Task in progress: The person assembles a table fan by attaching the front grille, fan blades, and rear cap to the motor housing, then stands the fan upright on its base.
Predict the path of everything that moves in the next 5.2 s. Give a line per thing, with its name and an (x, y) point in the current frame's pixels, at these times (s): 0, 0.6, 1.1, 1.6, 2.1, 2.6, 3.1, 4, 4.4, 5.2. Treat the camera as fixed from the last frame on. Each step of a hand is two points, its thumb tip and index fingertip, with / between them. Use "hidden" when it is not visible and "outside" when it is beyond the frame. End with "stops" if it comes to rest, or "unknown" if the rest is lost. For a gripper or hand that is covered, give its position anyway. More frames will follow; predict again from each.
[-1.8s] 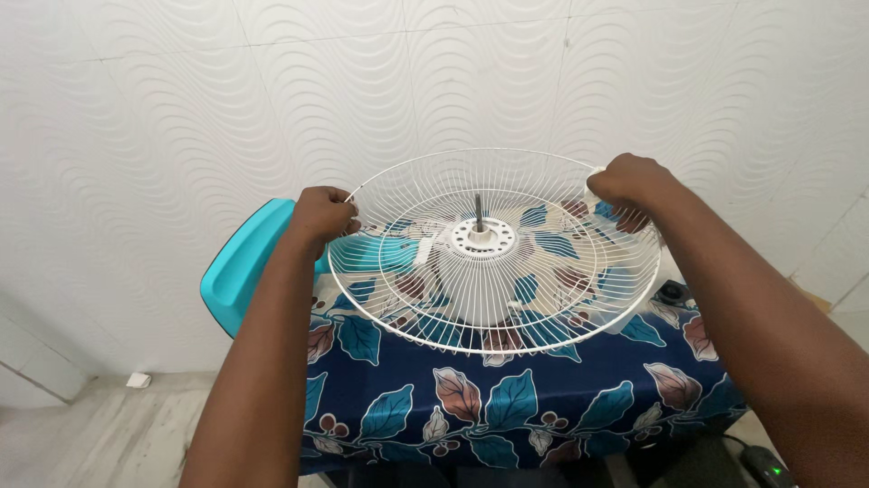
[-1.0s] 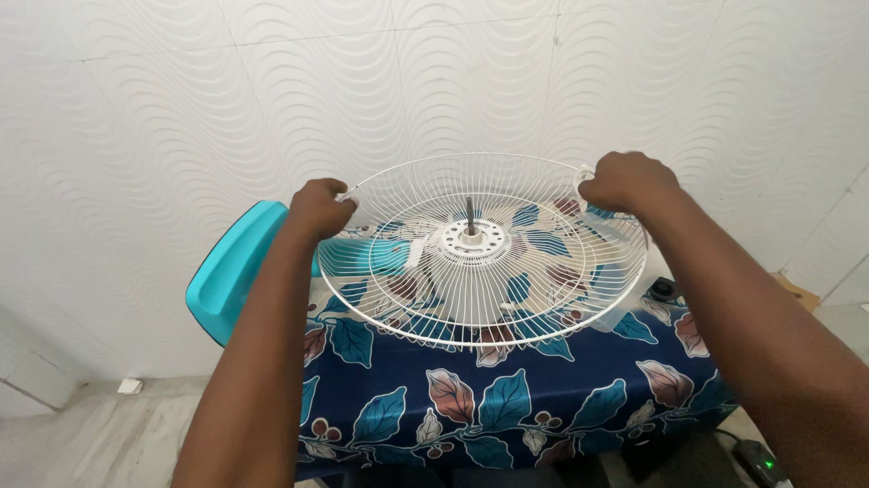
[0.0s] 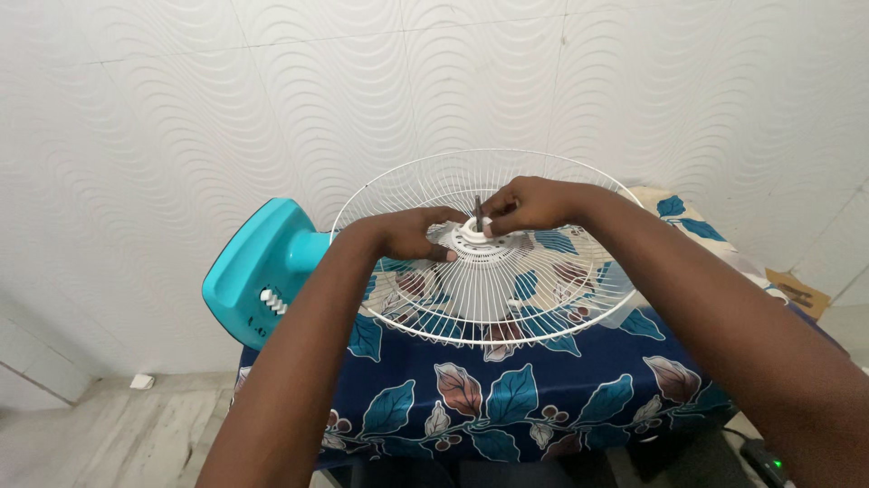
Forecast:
left hand: (456, 264)/(465, 219) (456, 256)/(463, 214) (455, 254)/(468, 216) (456, 253)/(466, 221) (464, 235)/(471, 215) (466, 235)/(456, 216) (464, 234)/(455, 220) (463, 238)/(461, 223) stops
right hand: (494, 237)/(480, 220) (486, 226)/(483, 214) (489, 234)/(483, 212) (494, 241)/(483, 216) (492, 247)/(491, 219) (507, 246)/(475, 209) (492, 234)/(476, 211) (485, 246)/(492, 222) (494, 242)/(480, 207) (485, 248)/(499, 231)

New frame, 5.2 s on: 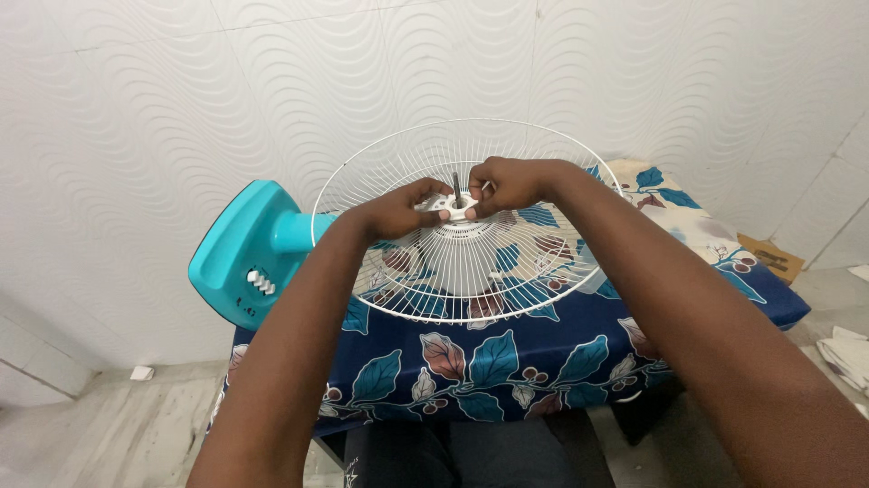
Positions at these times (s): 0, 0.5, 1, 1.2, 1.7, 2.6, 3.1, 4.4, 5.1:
right hand: (471, 222)/(484, 205) (476, 224)/(465, 187) (479, 225)/(466, 186) (483, 222)/(463, 188) (481, 224)/(472, 193) (485, 224)/(462, 186) (481, 225)/(468, 192) (483, 226)/(474, 196) (484, 227)/(477, 199)

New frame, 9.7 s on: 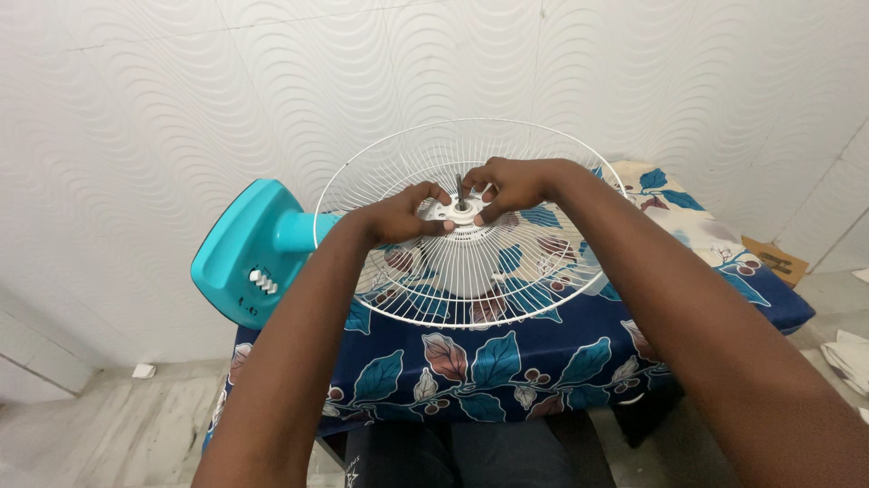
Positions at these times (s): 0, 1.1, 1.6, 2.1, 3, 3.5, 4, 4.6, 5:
left hand: (456, 231)/(449, 205) (445, 217)/(449, 206) (454, 225)/(445, 205) (444, 213)/(441, 206) (449, 218)/(453, 201) (450, 215)/(435, 206) (451, 218)/(453, 200) (444, 213)/(442, 206) (454, 225)/(442, 209)
right hand: (481, 227)/(466, 194) (483, 233)/(469, 199) (485, 231)/(483, 210) (487, 233)/(473, 199) (487, 232)/(467, 196) (485, 232)/(482, 207) (485, 231)/(469, 196) (487, 232)/(473, 202) (485, 231)/(478, 204)

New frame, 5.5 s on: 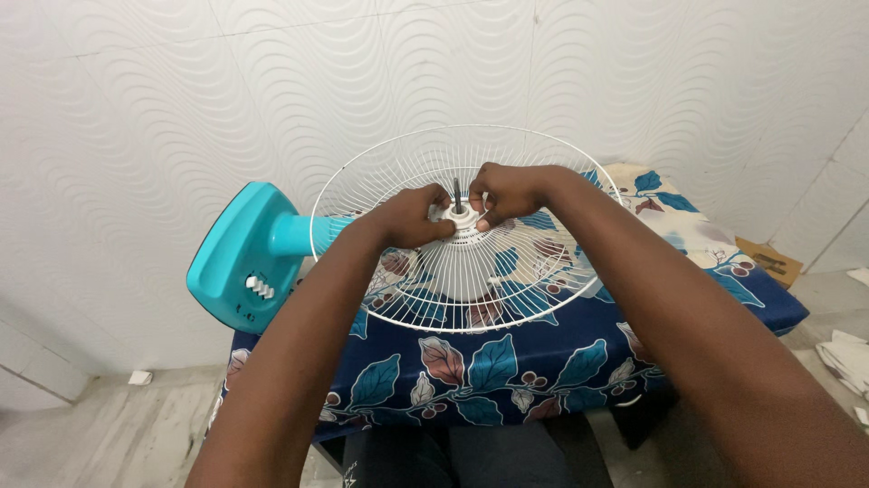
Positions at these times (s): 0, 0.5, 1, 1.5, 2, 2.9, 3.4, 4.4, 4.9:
left hand: (450, 232)/(444, 204) (446, 230)/(452, 202) (449, 227)/(449, 206) (442, 221)/(445, 209) (436, 212)/(441, 203) (466, 233)/(437, 209) (458, 231)/(443, 209) (450, 225)/(449, 207) (443, 223)/(449, 203)
right hand: (482, 234)/(481, 213) (483, 234)/(465, 198) (482, 236)/(462, 199) (480, 235)/(464, 202) (482, 233)/(474, 206) (480, 235)/(479, 209) (482, 234)/(486, 214) (482, 234)/(463, 199) (479, 236)/(464, 196)

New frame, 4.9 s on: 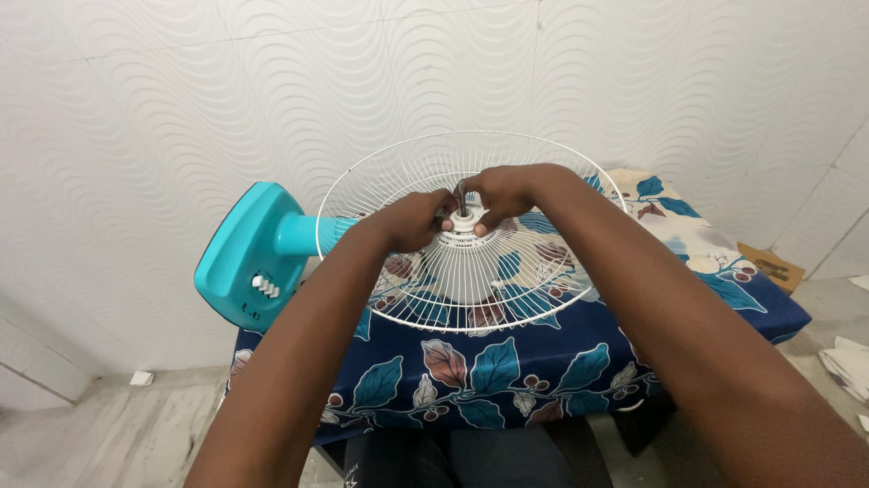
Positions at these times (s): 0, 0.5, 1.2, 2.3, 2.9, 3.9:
translucent plastic fan blade: (562, 253) (562, 253) (562, 253) (579, 254) (637, 205) (483, 155)
left hand: (444, 225)/(451, 206) (434, 228)/(452, 203) (429, 226)/(445, 213) (446, 219)/(445, 206) (452, 195)/(451, 191) (401, 144)/(434, 174)
right hand: (480, 239)/(466, 199) (477, 238)/(465, 196) (474, 227)/(473, 208) (622, 231)/(652, 222) (654, 202)/(661, 203) (516, 142)/(507, 137)

